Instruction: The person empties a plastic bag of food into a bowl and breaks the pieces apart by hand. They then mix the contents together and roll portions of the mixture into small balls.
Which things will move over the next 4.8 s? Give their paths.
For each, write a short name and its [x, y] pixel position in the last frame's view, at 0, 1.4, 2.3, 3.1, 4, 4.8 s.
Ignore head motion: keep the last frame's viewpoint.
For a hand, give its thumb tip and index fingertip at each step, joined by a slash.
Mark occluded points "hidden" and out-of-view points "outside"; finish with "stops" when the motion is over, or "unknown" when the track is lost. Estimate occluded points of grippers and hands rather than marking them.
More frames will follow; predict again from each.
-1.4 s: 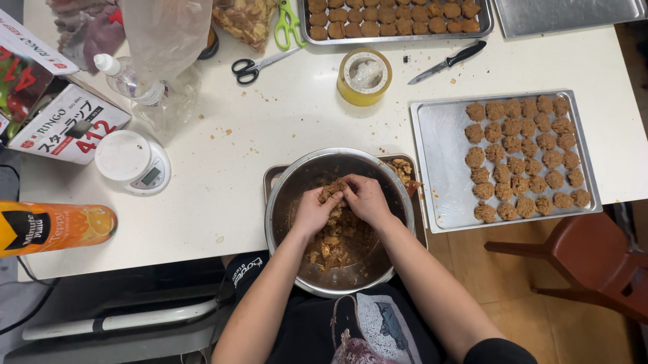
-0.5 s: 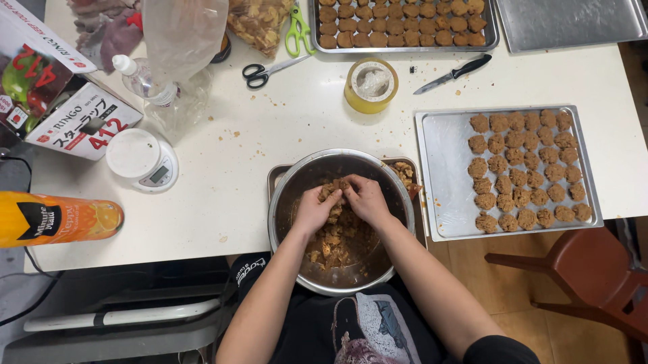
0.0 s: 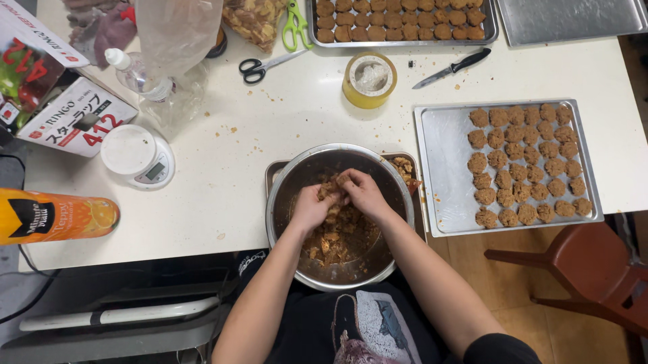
brown crumbly food mixture: [333, 224] [329, 243] [329, 230] [316, 241] [333, 241] [333, 239]
large steel mixing bowl: [340, 216] [340, 216] [340, 216] [320, 239] [339, 238] [340, 232]
left hand: [338, 195]/[340, 194] [333, 200]/[330, 191] [322, 224]/[314, 191] [306, 220]/[307, 208] [324, 231]/[324, 214] [325, 225]/[328, 205]
right hand: [343, 181]/[337, 180] [329, 239]/[328, 218] [338, 226]/[343, 203] [330, 233]/[326, 219] [347, 238]/[337, 215] [342, 226]/[338, 207]

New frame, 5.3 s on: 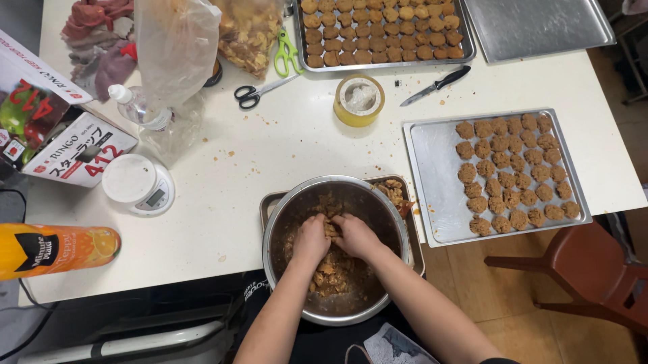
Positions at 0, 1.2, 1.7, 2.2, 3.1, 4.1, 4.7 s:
brown crumbly food mixture: [332, 255] [332, 254] [326, 257] [319, 262] stops
left hand: [325, 236]/[322, 218] [326, 210]/[326, 205] [330, 209]/[323, 225] [324, 222]/[317, 226] [325, 220]/[318, 228] [325, 224]/[318, 232] [327, 230]/[320, 224]
right hand: [337, 240]/[334, 221] [338, 204]/[337, 211] [330, 260]/[337, 224] [319, 259]/[319, 227] [318, 253]/[320, 238] [320, 257]/[323, 241] [325, 253]/[327, 245]

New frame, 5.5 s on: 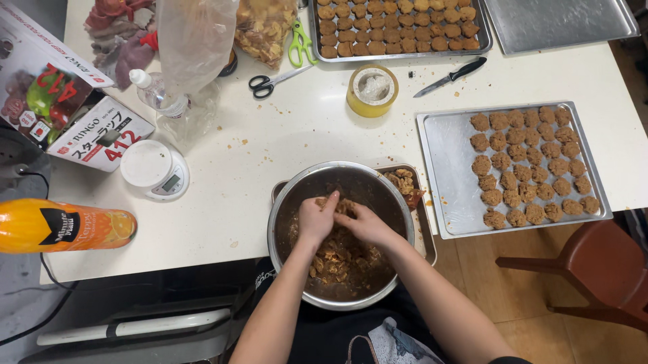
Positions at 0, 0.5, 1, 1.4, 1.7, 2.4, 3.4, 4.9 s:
left hand: [335, 194]/[333, 214] [332, 195]/[334, 208] [328, 191]/[330, 197] [330, 192]/[329, 193] [326, 191]/[331, 190] [329, 200]/[327, 190] [335, 200]/[338, 199] [316, 198]/[324, 200]
right hand: [336, 215]/[335, 212] [341, 237]/[352, 206] [344, 212]/[347, 214] [344, 194]/[350, 214] [338, 213]/[346, 188] [340, 220]/[344, 226] [341, 205]/[342, 201] [334, 201]/[334, 206]

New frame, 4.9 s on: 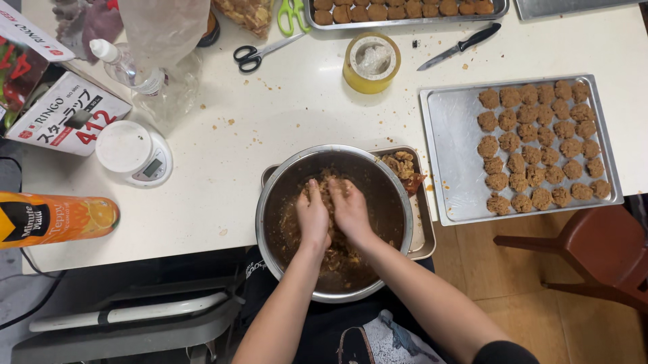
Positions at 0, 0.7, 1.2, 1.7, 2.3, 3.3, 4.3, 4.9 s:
brown crumbly food mixture: [330, 222] [338, 219] [331, 220] [332, 222] [330, 223] [328, 223] [327, 209] [327, 209]
left hand: [310, 182]/[319, 183] [343, 216]/[328, 196] [330, 211]/[331, 204] [330, 201]/[327, 212] [323, 198]/[332, 205] [315, 217]/[311, 216] [317, 186]/[329, 198] [325, 200]/[329, 197]
right hand: [330, 185]/[330, 189] [366, 170]/[337, 174] [351, 187]/[339, 191] [342, 209]/[339, 193] [338, 216]/[336, 210] [325, 233]/[349, 215] [347, 179]/[338, 193] [341, 199]/[340, 193]

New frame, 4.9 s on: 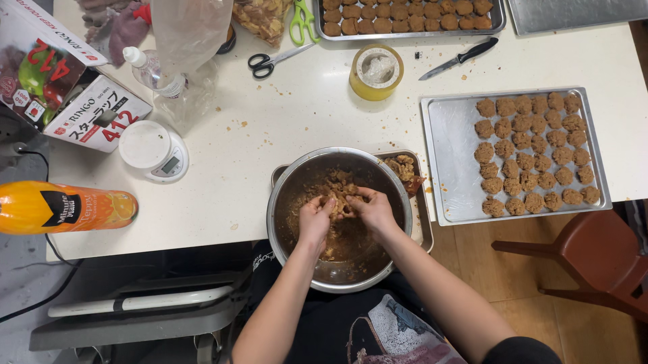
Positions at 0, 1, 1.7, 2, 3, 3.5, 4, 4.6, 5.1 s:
left hand: [333, 199]/[336, 196] [343, 209]/[346, 204] [334, 219]/[314, 192] [334, 232]/[324, 204] [332, 195]/[327, 196] [314, 192]/[300, 184] [342, 195]/[343, 186] [322, 192]/[324, 188] [341, 199]/[351, 206]
right hand: [348, 198]/[346, 193] [349, 203]/[344, 200] [347, 215]/[350, 193] [329, 223]/[337, 208] [343, 193]/[339, 199] [327, 223]/[324, 193] [344, 193]/[339, 215] [345, 221]/[347, 200] [353, 197]/[335, 201]

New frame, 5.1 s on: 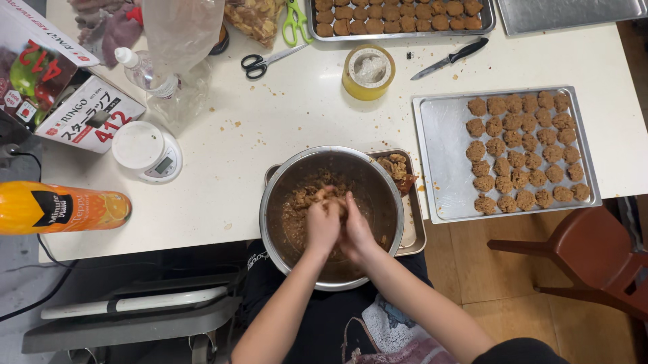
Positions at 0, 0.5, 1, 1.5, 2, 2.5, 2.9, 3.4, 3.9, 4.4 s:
brown crumbly food mixture: [322, 207] [327, 210] [320, 210] [326, 212] [324, 212] [323, 218] [329, 220] stops
left hand: [335, 199]/[345, 205] [331, 193]/[333, 189] [333, 198]/[334, 189] [311, 194]/[328, 202] [325, 197]/[337, 203] [322, 191]/[344, 190] [294, 191]/[306, 214] [310, 194]/[320, 218] [358, 214]/[354, 207] [325, 204]/[333, 190]
right hand: [347, 197]/[329, 201] [349, 191]/[340, 199] [344, 193]/[334, 198] [335, 230]/[332, 204] [336, 228]/[332, 210] [339, 228]/[334, 206] [360, 230]/[357, 214] [343, 206]/[345, 190] [363, 188]/[332, 196] [352, 184]/[348, 204]

